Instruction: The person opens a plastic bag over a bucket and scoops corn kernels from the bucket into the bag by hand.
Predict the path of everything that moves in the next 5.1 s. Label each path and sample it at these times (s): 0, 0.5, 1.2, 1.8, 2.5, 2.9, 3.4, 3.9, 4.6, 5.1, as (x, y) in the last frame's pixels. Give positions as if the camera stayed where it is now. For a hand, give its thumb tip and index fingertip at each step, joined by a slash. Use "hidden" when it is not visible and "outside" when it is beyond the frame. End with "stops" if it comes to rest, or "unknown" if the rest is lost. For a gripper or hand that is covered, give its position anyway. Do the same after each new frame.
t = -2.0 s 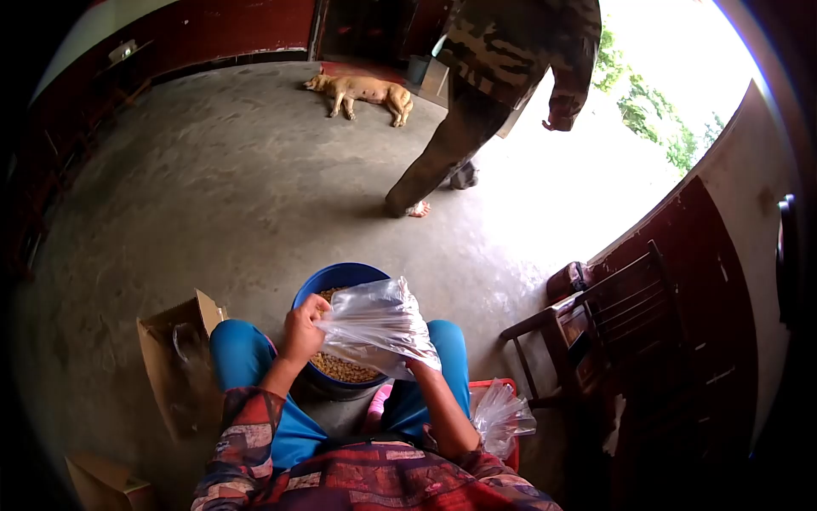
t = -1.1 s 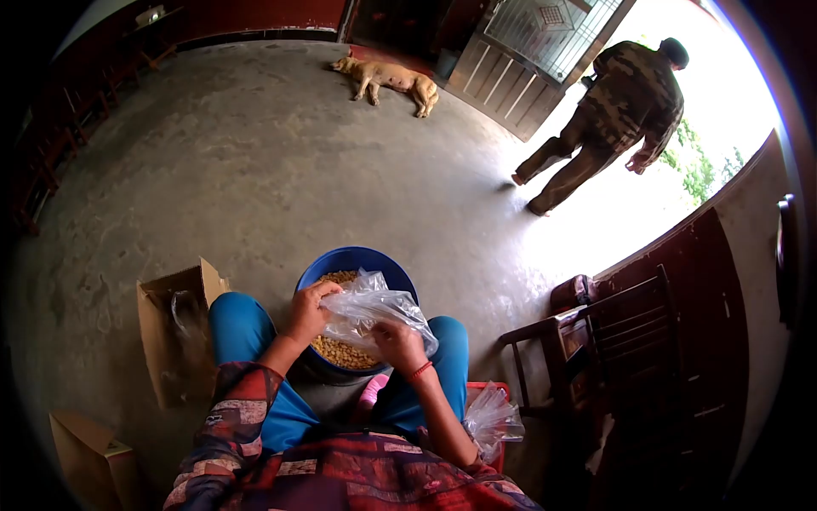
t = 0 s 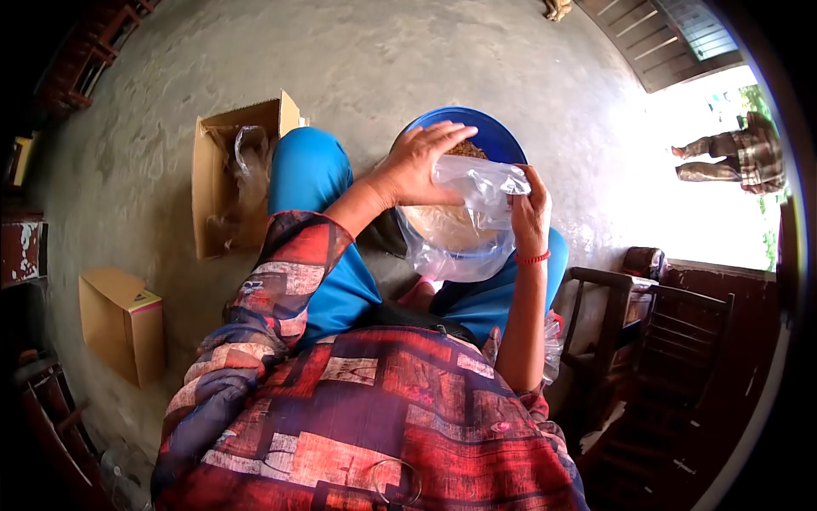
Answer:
clear plastic bag: (470, 215) (462, 167) (452, 197) (475, 201) (470, 203) (463, 205) (465, 211) (468, 209) stops
left hand: (458, 186)/(471, 131) (449, 152)/(454, 161) (442, 157)/(444, 156) (444, 161)/(445, 159) (439, 164)/(447, 150) (440, 165)/(447, 156) (448, 181)/(446, 173) (444, 182)/(444, 173) (453, 172)/(460, 163) (443, 165)/(455, 158)
right hand: (516, 197)/(511, 172) (455, 202)/(455, 191) (468, 222)/(467, 224) (439, 195)/(441, 177) (446, 221)/(449, 186) (446, 233)/(441, 223) (446, 229)/(440, 222) stops

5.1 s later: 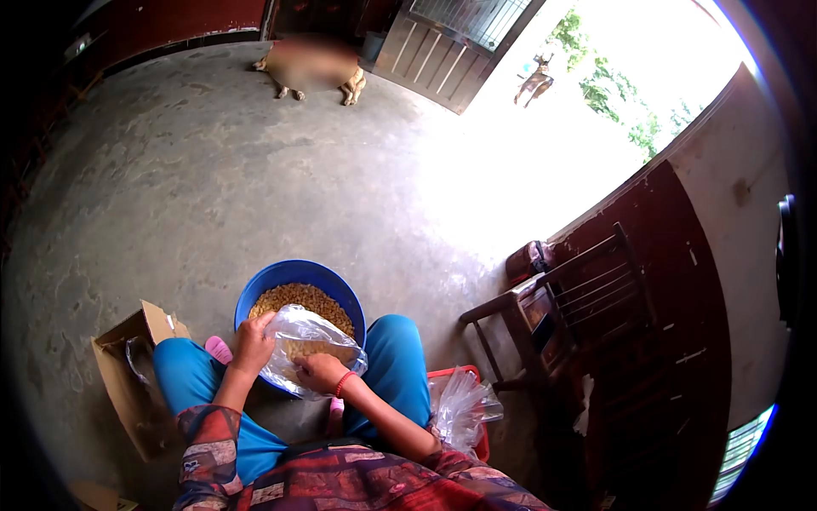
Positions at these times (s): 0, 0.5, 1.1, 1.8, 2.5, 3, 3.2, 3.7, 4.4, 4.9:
clear plastic bag: (310, 345) (311, 347) (308, 344) (299, 339) (290, 333) (286, 327) (289, 322) (297, 327) stops
left hand: (270, 328)/(276, 318) (273, 333)/(279, 321) (264, 328)/(269, 317) (259, 325)/(265, 314) (258, 314)/(258, 298) (255, 316)/(251, 291) (261, 309)/(254, 283) (277, 341)/(279, 333) (283, 344)/(290, 328) (281, 345)/(285, 334)
right hand: (299, 372)/(299, 366) (299, 372)/(298, 367) (301, 372)/(300, 368) (300, 362)/(291, 347) (290, 358)/(279, 348) (304, 318)/(299, 303) (303, 331)/(293, 313) (315, 338)/(311, 332) (398, 299)/(390, 296) (518, 342)/(524, 342)

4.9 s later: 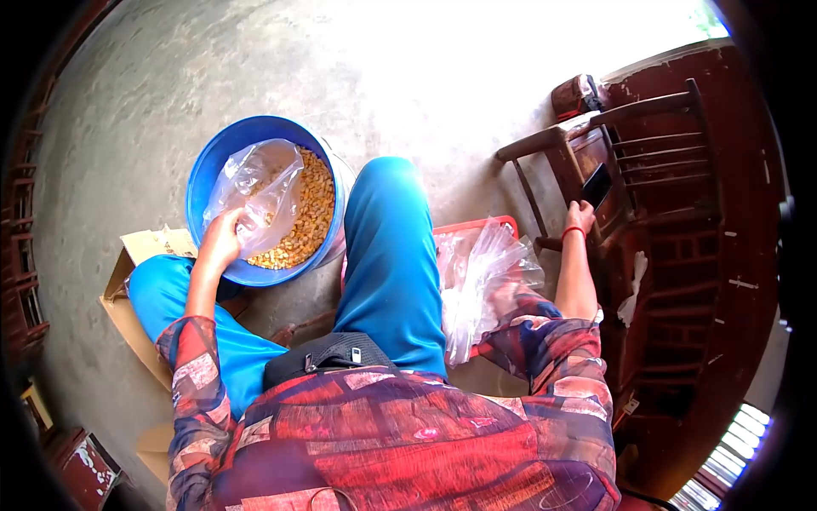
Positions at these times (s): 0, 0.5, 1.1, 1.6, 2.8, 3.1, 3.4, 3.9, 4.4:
clear plastic bag: (258, 194) (256, 195) (254, 198) (254, 199) (242, 201) (230, 209) (229, 205) (258, 181) (254, 186)
left hand: (244, 230)/(248, 214) (249, 233)/(250, 218) (253, 228)/(251, 217) (255, 226)/(256, 213) (235, 256)/(237, 241) (234, 269)/(238, 252) (228, 245)/(233, 231) (248, 205)/(250, 169) (240, 182)/(246, 173)
right hand: (565, 196)/(572, 196) (589, 182)/(604, 201) (590, 182)/(607, 206) (590, 182)/(608, 205) (374, 238)/(368, 204) (361, 236)/(351, 207) (357, 233)/(346, 206) (352, 229)/(339, 200) (344, 197)/(334, 182)

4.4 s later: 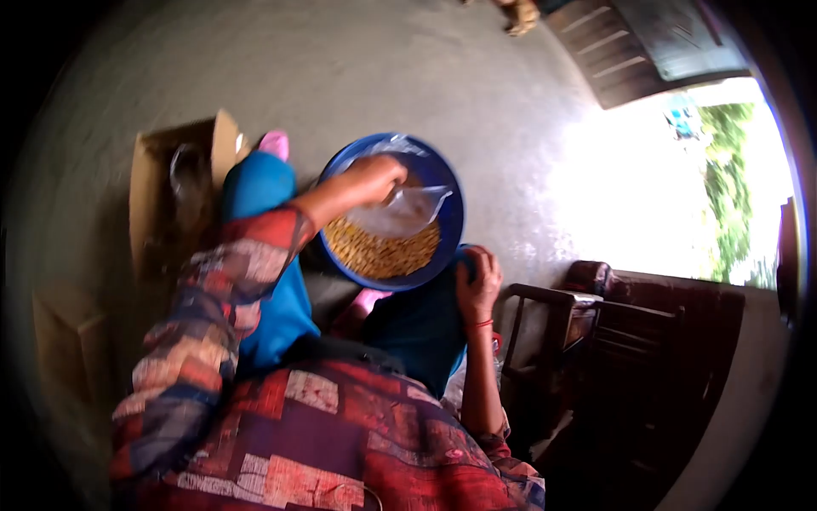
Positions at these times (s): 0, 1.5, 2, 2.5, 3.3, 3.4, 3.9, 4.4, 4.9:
clear plastic bag: (398, 198) (390, 187) (391, 191) (393, 185) (394, 186) (390, 190) (398, 184) (388, 189) (375, 204)
left hand: (392, 185)/(399, 183) (376, 193)/(382, 186) (371, 204)/(393, 172) (373, 202)/(391, 172) (378, 190)/(383, 182) (377, 192)/(381, 183) (386, 191)/(391, 180) (369, 215)/(381, 206) (393, 143)/(407, 126)
right hand: (466, 265)/(469, 252) (400, 196)/(403, 185) (407, 205)/(411, 183) (385, 219)/(389, 208) (394, 217)/(391, 211) (392, 225)/(390, 220) (397, 222)/(395, 214) (400, 203)/(396, 181) (396, 259)/(400, 258)

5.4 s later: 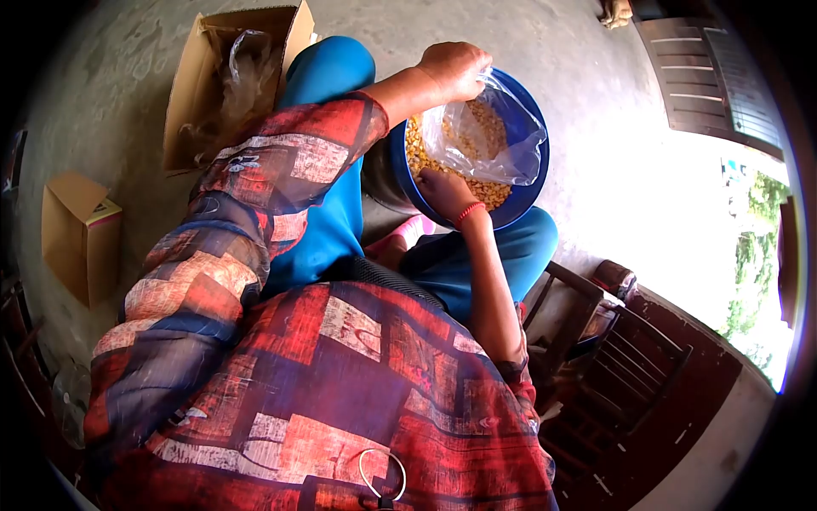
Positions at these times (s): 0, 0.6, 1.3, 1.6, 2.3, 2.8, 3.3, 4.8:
left hand: (480, 82)/(484, 67) (495, 89)/(483, 97) (497, 93)/(481, 101) (498, 97)/(481, 105) (496, 102)/(480, 106) (498, 105)/(482, 109) (491, 113)/(478, 115) (500, 113)/(483, 121)
right hand: (419, 184)/(423, 185) (443, 173)/(434, 181) (429, 167)/(419, 159) (414, 181)/(408, 172) (428, 184)/(424, 193) (439, 175)/(432, 187) (514, 136)/(504, 126) (416, 185)/(418, 187)

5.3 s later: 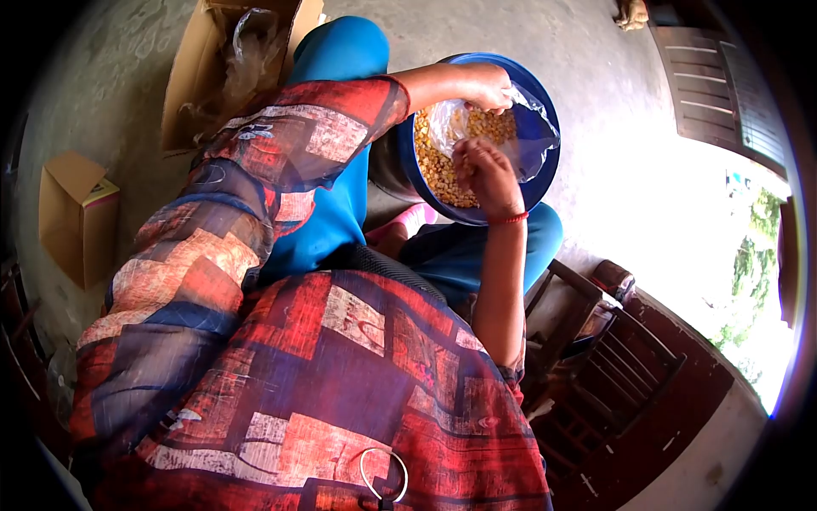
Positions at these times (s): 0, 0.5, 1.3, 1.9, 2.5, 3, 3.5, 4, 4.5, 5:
right hand: (470, 148)/(458, 151) (513, 136)/(510, 121) (437, 186)/(439, 184) (460, 169)/(451, 170) (496, 144)/(488, 131) (429, 183)/(432, 184) (439, 192)/(439, 194) (466, 175)/(456, 171) (519, 134)/(510, 121) (462, 181)/(465, 179)

